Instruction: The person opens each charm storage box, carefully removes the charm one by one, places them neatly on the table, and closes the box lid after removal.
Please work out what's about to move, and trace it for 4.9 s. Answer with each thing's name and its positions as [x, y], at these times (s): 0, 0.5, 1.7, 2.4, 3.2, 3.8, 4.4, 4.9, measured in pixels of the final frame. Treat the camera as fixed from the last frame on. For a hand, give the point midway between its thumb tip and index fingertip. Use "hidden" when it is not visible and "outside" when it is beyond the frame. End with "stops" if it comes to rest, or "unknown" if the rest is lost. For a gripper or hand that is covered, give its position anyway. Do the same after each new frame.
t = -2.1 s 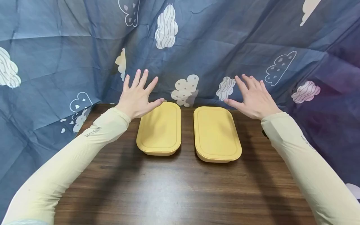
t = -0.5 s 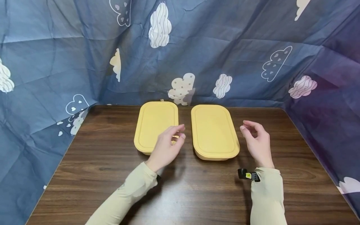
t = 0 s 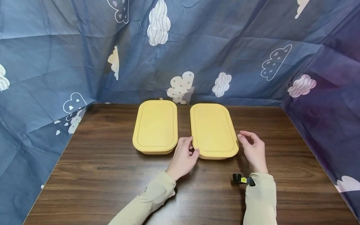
yellow plastic lid: [213, 130] [213, 130] [213, 129] [213, 128] [215, 123] [214, 117] [219, 112] [234, 112]
left hand: [201, 143] [200, 142] [202, 144] [202, 142] [203, 139] [200, 134] [203, 136] [204, 141]
right hand: [246, 133] [245, 138] [241, 142] [242, 140] [243, 135] [238, 133] [245, 131] [259, 130]

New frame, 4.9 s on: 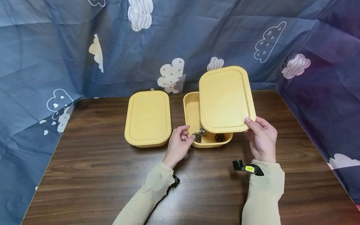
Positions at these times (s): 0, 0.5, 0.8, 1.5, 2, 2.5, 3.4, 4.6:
yellow plastic lid: [227, 99] [240, 98] [252, 97] [263, 104] [264, 110] [261, 110] [253, 108] [251, 120]
right hand: [252, 117] [268, 115] [278, 117] [289, 120] [292, 124] [287, 123] [264, 129] [248, 143]

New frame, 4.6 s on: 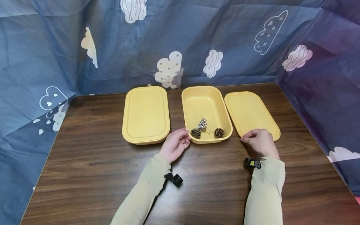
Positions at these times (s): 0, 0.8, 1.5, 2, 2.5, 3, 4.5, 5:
left hand: [193, 130] [193, 130] [194, 130] [195, 133] [174, 125] [124, 123] [131, 128] [130, 127]
right hand: [248, 139] [249, 133] [237, 117] [218, 119] [206, 113] [176, 120] [171, 126] [170, 125]

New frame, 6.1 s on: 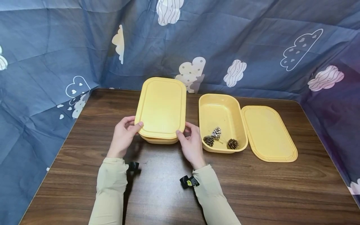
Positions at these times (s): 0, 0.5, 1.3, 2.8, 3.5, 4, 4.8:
yellow plastic lid: [161, 108] [163, 106] [155, 101] [103, 97] [97, 104] [102, 103] [112, 112]
left hand: [146, 121] [148, 120] [138, 117] [90, 118] [94, 124] [103, 125] [122, 132]

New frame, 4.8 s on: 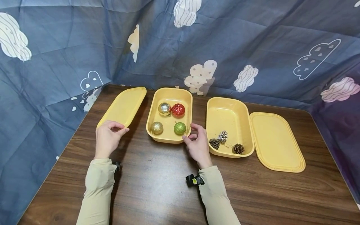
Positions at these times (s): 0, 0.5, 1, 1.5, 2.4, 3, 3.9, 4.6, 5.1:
left hand: [132, 129] [137, 134] [139, 137] [139, 138] [141, 138] [143, 133] [150, 124] [154, 125] [157, 124]

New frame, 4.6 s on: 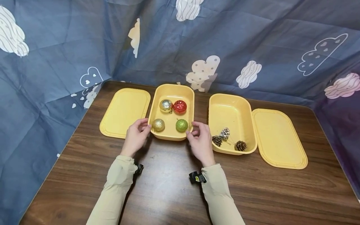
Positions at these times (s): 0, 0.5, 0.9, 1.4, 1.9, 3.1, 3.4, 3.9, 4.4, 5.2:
gold glitter ball ornament: [159, 125] [159, 125] [159, 125] [159, 125] [159, 125] [159, 115] [158, 112] [159, 110] [157, 110] [152, 127]
left hand: [156, 122] [159, 122] [165, 120] [167, 121] [167, 122] [167, 113] [165, 109] [165, 106] [163, 107] [159, 123]

